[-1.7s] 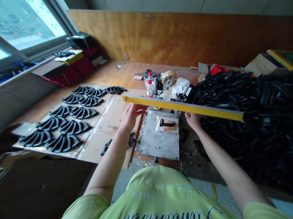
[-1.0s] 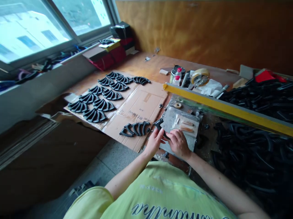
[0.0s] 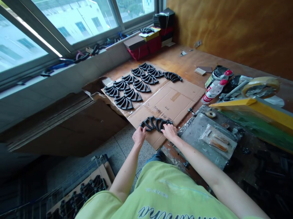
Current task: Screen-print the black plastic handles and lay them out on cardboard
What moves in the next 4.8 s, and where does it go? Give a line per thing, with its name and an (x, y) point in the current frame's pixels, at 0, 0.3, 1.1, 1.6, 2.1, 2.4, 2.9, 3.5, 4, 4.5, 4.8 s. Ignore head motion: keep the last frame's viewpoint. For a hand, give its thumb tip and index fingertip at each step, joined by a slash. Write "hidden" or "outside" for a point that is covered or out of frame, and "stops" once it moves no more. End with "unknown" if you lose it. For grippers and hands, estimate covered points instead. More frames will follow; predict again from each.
bunch of black plastic handles: (157, 124) (157, 123) (160, 117) (161, 116) (161, 113) (161, 112) (171, 89) (167, 82) stops
black plastic handle: (141, 128) (141, 127) (144, 128) (144, 128) (144, 128) (144, 128) (144, 128) (144, 128) (144, 128) (154, 123) (161, 125)
left hand: (146, 127)/(145, 131) (155, 127)/(154, 123) (158, 123)/(157, 121) (160, 121)/(158, 119) (162, 119)/(158, 117) (162, 117)/(159, 116) (171, 92)/(168, 91) (165, 86)/(165, 83) (153, 118)/(154, 117) (150, 125)/(154, 129) (157, 128)/(162, 130)
right hand: (162, 130)/(164, 127) (158, 129)/(164, 126) (162, 124)/(166, 121) (165, 124)/(165, 121) (166, 121)/(167, 118) (165, 120)/(166, 118) (170, 95)/(173, 94) (166, 88)/(168, 85) (185, 117)/(183, 115) (250, 198)/(248, 192) (245, 171)/(241, 162)

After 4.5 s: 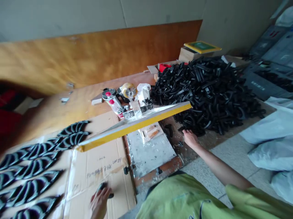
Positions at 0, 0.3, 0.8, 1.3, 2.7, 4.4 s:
yellow-edged screen printing frame: (137, 122) (137, 122) (137, 122) (152, 142) (151, 146) (146, 112)
small wooden squeegee: (136, 108) (136, 108) (136, 108) (136, 108) (142, 133) (132, 120)
black plastic handle: (105, 190) (110, 183) (108, 186) stops
black plastic handle: (169, 130) (167, 130) (148, 132) hidden hidden (103, 196)
left hand: (103, 200)/(114, 192) (110, 191)/(118, 182) (116, 160)/(116, 156) (115, 153)/(124, 147) (133, 157)/(130, 152) unknown
right hand: (185, 135)/(183, 133) (170, 130)/(166, 128) (149, 134)/(144, 131) (164, 117)/(161, 115) (145, 132)/(142, 131) (156, 127)/(152, 123)

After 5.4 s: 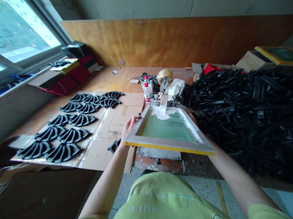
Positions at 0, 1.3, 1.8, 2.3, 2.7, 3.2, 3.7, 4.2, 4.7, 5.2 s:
yellow-edged screen printing frame: (167, 130) (163, 135) (174, 105) (171, 107) (171, 107) (173, 107) (166, 133) (163, 136) (163, 137) (170, 117)
small wooden squeegee: (163, 101) (163, 101) (163, 101) (163, 101) (163, 101) (163, 101) (163, 101) (161, 118) (161, 125) (164, 96)
black plastic handle: hidden hidden (166, 124) (112, 149) (111, 150) (107, 153) stops
black plastic handle: hidden hidden hidden hidden (196, 121) (165, 125) hidden hidden hidden (164, 125)
left hand: (135, 117)/(141, 119) (140, 128)/(142, 125) (139, 109)/(144, 108) (118, 148)/(123, 152) unknown

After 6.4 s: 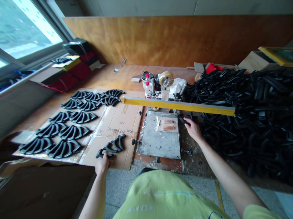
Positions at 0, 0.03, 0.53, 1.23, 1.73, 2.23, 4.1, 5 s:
yellow-edged screen printing frame: (176, 105) (176, 105) (176, 105) (164, 136) (163, 135) (164, 136) (184, 103) (184, 103)
small wooden squeegee: (165, 95) (165, 95) (165, 95) (165, 95) (162, 124) (162, 109) hidden hidden
black plastic handle: (115, 145) (115, 145) (115, 145) (115, 145) (115, 145) (115, 145) (115, 145) (106, 146)
black plastic handle: (110, 149) (110, 149) (110, 149) (110, 149) (110, 149) (110, 149) (110, 149) (94, 150)
black plastic handle: (105, 155) (103, 155) (103, 157) (103, 157) (103, 157) (103, 157) (103, 157) (88, 155)
black plastic handle: (184, 121) (179, 120) (164, 124) hidden hidden hidden hidden (97, 160)
right hand: (186, 124)/(184, 120) (184, 125)/(180, 121) (163, 126)/(160, 120) (172, 109)/(171, 101) (164, 124)/(164, 125) (163, 114)/(160, 107) (169, 127)/(167, 124) (121, 144)/(120, 142)

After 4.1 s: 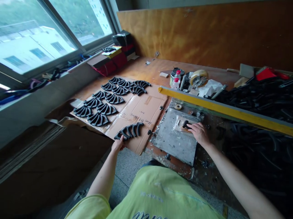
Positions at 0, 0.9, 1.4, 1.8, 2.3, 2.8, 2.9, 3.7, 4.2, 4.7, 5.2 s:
yellow-edged screen printing frame: (222, 109) (222, 109) (222, 109) (222, 109) (222, 109) (222, 109) (222, 109) (177, 134) (178, 136) (179, 136) (188, 127)
small wooden squeegee: hidden hidden (192, 97) (192, 97) (192, 97) (192, 97) (192, 97) (192, 97) (186, 113) (184, 121) (196, 97)
black plastic handle: (139, 129) (139, 130) (140, 123) (144, 103) (140, 99) (138, 99) stops
black plastic handle: (134, 130) (130, 128) (133, 124) (139, 101) (136, 97) stops
black plastic handle: (129, 131) (125, 129) (126, 124) (134, 99) (133, 96) stops
black plastic handle: (124, 134) (114, 129) (117, 123) (128, 97) stops
black plastic handle: hidden (118, 137) (118, 130) (129, 100) (127, 98) stops
right hand: (189, 129)/(187, 125) (138, 130)/(138, 129) (136, 127)/(135, 125) (139, 106)/(141, 105) (134, 102)/(137, 101) (136, 106)/(135, 104) (153, 111)/(150, 109) (213, 122)/(209, 119) (185, 116)/(184, 117) (188, 123)/(184, 124) (217, 105)/(216, 102)

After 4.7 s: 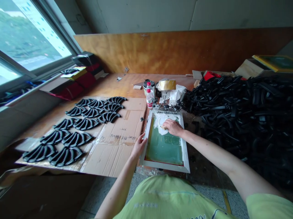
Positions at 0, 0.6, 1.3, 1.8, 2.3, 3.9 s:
yellow-edged screen printing frame: (165, 141) (169, 131) (170, 113) (170, 113) (169, 135) (171, 123)
small wooden squeegee: (164, 127) (168, 104) stops
black plastic handle: hidden hidden (133, 138) (133, 147) stops
left hand: (147, 138)/(146, 134) (138, 121)/(144, 120) (136, 136)/(136, 142) (133, 123)/(135, 125) (139, 122)/(145, 123) (137, 112)/(145, 111)
right hand: (168, 127)/(165, 129) (185, 106)/(184, 103) (190, 126)/(187, 127) (177, 129)/(174, 126) unknown

